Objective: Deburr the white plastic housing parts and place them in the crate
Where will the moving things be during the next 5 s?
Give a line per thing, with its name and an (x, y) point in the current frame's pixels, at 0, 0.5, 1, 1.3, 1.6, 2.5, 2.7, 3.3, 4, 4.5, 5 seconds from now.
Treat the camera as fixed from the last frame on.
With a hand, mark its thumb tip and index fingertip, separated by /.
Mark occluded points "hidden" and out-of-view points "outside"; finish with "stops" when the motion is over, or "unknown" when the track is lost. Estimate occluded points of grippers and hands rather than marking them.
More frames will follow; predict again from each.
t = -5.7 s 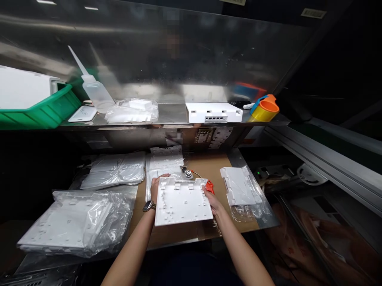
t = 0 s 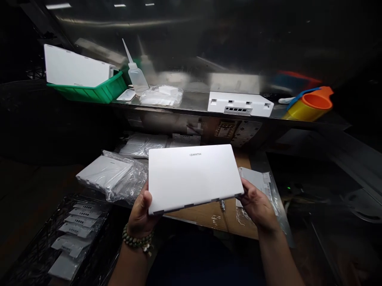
white plastic housing: (195, 177) (195, 180) (198, 184) (199, 187) (196, 188) (148, 210) (146, 210) (159, 203) (177, 214) (180, 221) (179, 223)
small white wipe: hidden hidden hidden hidden hidden (201, 182) (199, 181) (199, 162) (175, 175) (177, 186) (178, 190)
left hand: (145, 189)/(161, 171) (144, 198)/(160, 175) (167, 173)/(165, 172) (153, 169)/(161, 179) (152, 168)/(160, 177) (127, 217)/(129, 202) (124, 218)/(128, 202) (140, 208)/(146, 189) (162, 206)/(172, 185) (178, 208)/(181, 180) (179, 214)/(183, 180)
right hand: (247, 186)/(233, 174) (244, 198)/(233, 179) (238, 196)/(232, 183) (238, 199)/(231, 186) (238, 197)/(229, 186) (197, 183)/(197, 179) (200, 180)/(199, 176) (202, 163)/(202, 162) (178, 177)/(176, 170) (179, 188)/(175, 184) (181, 191)/(177, 188)

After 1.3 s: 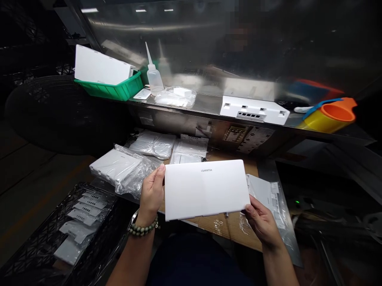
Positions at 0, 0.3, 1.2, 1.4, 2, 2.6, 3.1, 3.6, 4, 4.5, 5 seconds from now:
white plastic housing: (207, 189) (203, 190) (153, 205) (152, 206) (165, 200) (183, 212) (187, 219) stops
small white wipe: hidden hidden (206, 185) (205, 183) (206, 164) (185, 174) (187, 185) (188, 188) stops
left hand: (164, 166)/(171, 177) (163, 165)/(170, 175) (134, 209)/(136, 195) (132, 211)/(135, 196) (148, 202)/(153, 185) (171, 203)/(179, 184) (185, 207)/(189, 179) (187, 212)/(191, 180) (187, 214)/(193, 179) stops
right hand: (245, 205)/(239, 192) (245, 204)/(237, 191) (202, 186)/(202, 181) (205, 182)/(204, 179) (208, 166)/(208, 164) (187, 176)/(186, 170) (188, 187)/(185, 183) (190, 190)/(186, 187) stops

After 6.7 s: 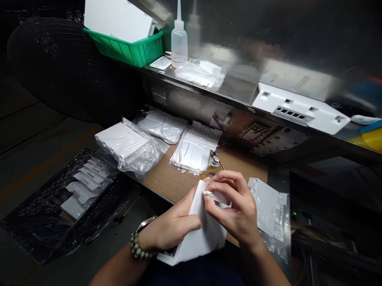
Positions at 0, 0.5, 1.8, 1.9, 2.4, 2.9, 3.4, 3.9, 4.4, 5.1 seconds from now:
white plastic housing: (200, 229) (202, 227) (200, 221) (196, 221) (191, 229) (194, 228) (198, 227) (197, 230) (195, 234) (188, 237)
small white wipe: (209, 194) (212, 185) (240, 185) (225, 189) (206, 194) (208, 193) (209, 192) (209, 197) (207, 196) (201, 199)
left hand: (203, 221)/(213, 178) (201, 223)/(210, 181) (177, 218)/(194, 172) (186, 219)/(195, 175) (193, 223)/(208, 181) (196, 222)/(211, 182) (197, 221)/(212, 180) (197, 226)/(210, 182) (195, 228)/(208, 186) (186, 231)/(202, 187)
right hand: (209, 193)/(207, 189) (211, 186)/(210, 183) (236, 190)/(236, 180) (221, 193)/(222, 185) (202, 195)/(202, 193) (204, 194)/(203, 192) (207, 192)/(205, 190) (205, 197)/(203, 195) (204, 196)/(201, 194) (196, 200)/(192, 199)

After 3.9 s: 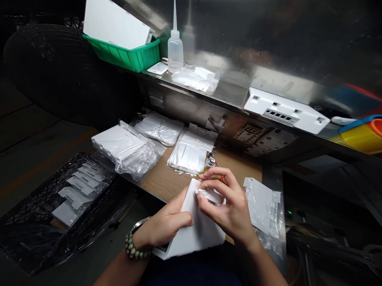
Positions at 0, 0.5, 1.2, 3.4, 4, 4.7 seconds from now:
white plastic housing: (195, 224) (193, 228) (186, 231) (120, 179) (130, 188) (140, 219)
small white wipe: (206, 194) (204, 192) (199, 195) (190, 180) stops
white sponge block: (204, 73) (204, 73) (204, 73) (198, 64) (76, 143) (110, 152)
left hand: (195, 220)/(206, 180) (192, 222)/(205, 183) (184, 225)/(198, 185) (80, 176)/(91, 151) (106, 175)/(131, 154) (116, 197)/(139, 183)
right hand: (202, 193)/(199, 191) (200, 192)/(198, 190) (193, 196)/(190, 194) (196, 62)/(207, 62) (117, 166)/(110, 146) (150, 173)/(141, 160)

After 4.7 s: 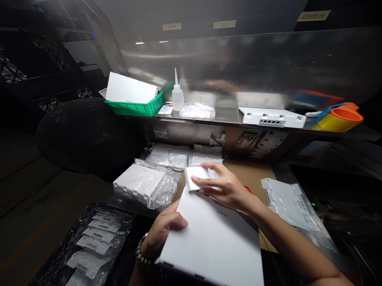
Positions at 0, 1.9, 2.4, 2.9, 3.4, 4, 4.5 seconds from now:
white plastic housing: (212, 238) (212, 238) (213, 230) (219, 191) (217, 194) (225, 198) (225, 196)
white sponge block: (196, 178) (184, 175) (187, 151) (258, 168) (221, 162) (202, 172) (206, 165)
left hand: (184, 223)/(193, 207) (181, 216)/(188, 207) (179, 207)/(192, 187) (177, 179)/(184, 159) (204, 189)/(203, 164) (209, 196)/(206, 171) (209, 192)/(206, 168)
right hand: (202, 193)/(194, 183) (201, 200)/(190, 190) (215, 167)/(210, 155) (265, 173)/(271, 165) (232, 180)/(230, 165) (204, 180)/(201, 169) (203, 176)/(201, 166)

